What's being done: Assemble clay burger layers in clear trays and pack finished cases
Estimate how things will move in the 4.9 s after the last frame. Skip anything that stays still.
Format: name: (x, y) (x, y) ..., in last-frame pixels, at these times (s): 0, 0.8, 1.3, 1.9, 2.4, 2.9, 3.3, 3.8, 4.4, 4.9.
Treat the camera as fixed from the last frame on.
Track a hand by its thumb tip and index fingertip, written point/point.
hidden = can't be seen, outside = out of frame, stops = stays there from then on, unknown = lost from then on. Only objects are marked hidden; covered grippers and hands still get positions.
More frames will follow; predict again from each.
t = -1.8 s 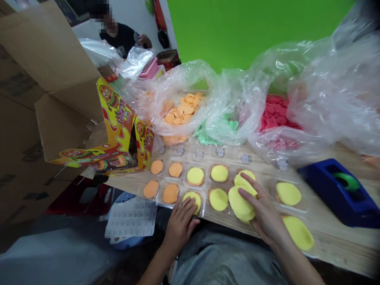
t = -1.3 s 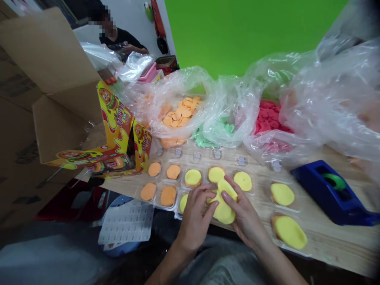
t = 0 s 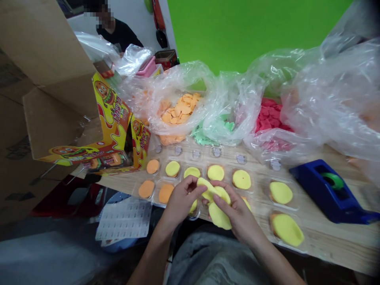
stack of yellow clay discs: (220, 209) (221, 196) (223, 193) (224, 184) (222, 186) (224, 183) (222, 182) (227, 181) (231, 183) (254, 169)
yellow clay disc: (206, 188) (192, 191) (166, 192) stops
yellow clay disc: hidden hidden hidden (202, 195) (153, 165) stops
yellow clay disc: hidden hidden hidden hidden hidden (214, 192) (142, 181) (144, 191) (147, 192) (146, 188)
left hand: (206, 186)/(205, 188) (180, 189)/(178, 181) (170, 204)/(173, 199) (192, 190)/(194, 187) (157, 170)/(159, 169) (217, 207)/(218, 188) (142, 189)/(143, 181) (149, 201)/(150, 192) (145, 186)/(148, 186) (146, 197)/(149, 194)
right hand: (214, 194)/(212, 183) (224, 179)/(216, 176) (226, 178)/(219, 174) (228, 178)/(222, 170) (228, 178)/(220, 172) (229, 180)/(219, 173) (224, 181)/(214, 179) (229, 180)/(223, 177) (234, 182)/(227, 179) (256, 171)/(247, 170)

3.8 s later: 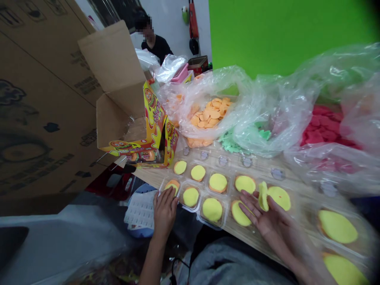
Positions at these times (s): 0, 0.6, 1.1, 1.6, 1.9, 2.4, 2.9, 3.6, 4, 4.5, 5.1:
stack of yellow clay discs: (263, 196) (269, 199) (303, 189) outside hidden hidden hidden hidden hidden hidden hidden
clear plastic bag of red clay slices: (324, 129) (324, 129) (324, 129) (324, 129) (324, 129) (320, 111) (310, 129) (305, 133) (313, 130) (318, 130) (326, 128)
left hand: (175, 199)/(177, 190) (173, 183)/(174, 184) (173, 194)/(175, 192) (221, 168)/(223, 164) outside unknown
right hand: (266, 196)/(259, 192) (272, 199)/(263, 194) (306, 193)/(292, 188) unknown

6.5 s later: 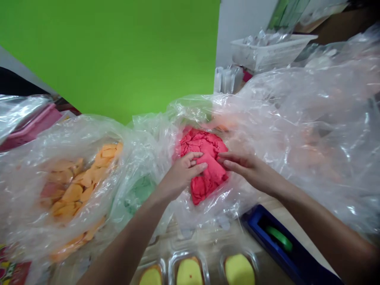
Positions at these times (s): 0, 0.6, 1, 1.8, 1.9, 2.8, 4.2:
red scalloped clay slice: (211, 168) (224, 212) (198, 271) (192, 271) stops
left hand: (208, 164)/(207, 156) (193, 254)/(198, 200) outside/(187, 278) (175, 276)/(185, 262) (176, 252)/(186, 240) (196, 139)/(199, 139) (190, 166)/(198, 166)
right hand: (225, 163)/(217, 158) (256, 231)/(241, 207) outside/(195, 266) (221, 267)/(209, 248) (231, 232)/(220, 216) (211, 151)/(207, 147) unknown

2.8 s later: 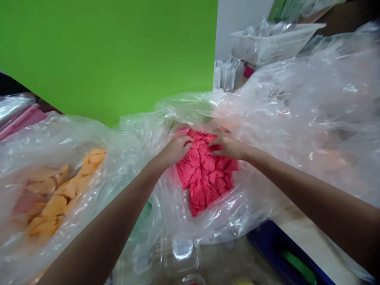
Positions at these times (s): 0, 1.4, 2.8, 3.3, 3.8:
red scalloped clay slice: hidden hidden hidden (190, 132) (238, 270)
left hand: (194, 143)/(197, 142) (186, 176)/(195, 174) (197, 144)/(194, 145) (186, 123)/(190, 129) (200, 248)/(208, 213)

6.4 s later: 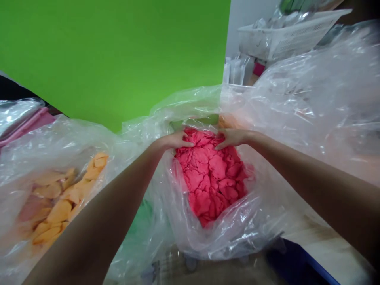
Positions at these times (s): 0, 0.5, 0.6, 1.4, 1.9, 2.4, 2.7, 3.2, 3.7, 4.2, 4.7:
clump of red clay slices: hidden hidden hidden (235, 200) (245, 171) stops
clear plastic bag of red clay slices: (210, 174) (210, 174) (210, 174) (210, 174) (210, 174) (208, 178) (202, 175) stops
left hand: (194, 146)/(191, 142) (188, 143)/(188, 139) (189, 138)/(189, 135) unknown
right hand: (216, 149)/(214, 140) (212, 135)/(213, 132) (209, 132)/(210, 133) unknown

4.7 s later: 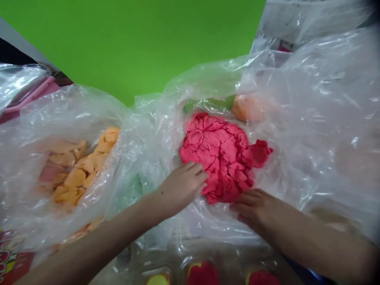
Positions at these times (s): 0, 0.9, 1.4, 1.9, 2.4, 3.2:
red scalloped clay slice: hidden (220, 176) (243, 204) (280, 193) hidden hidden
left hand: (208, 184)/(208, 181) (222, 172)/(225, 165) (229, 184)/(235, 176) (271, 212)/(255, 172) unknown
right hand: (238, 213)/(237, 219) (255, 194)/(255, 203) (247, 185)/(248, 188) (296, 203)/(276, 195) unknown

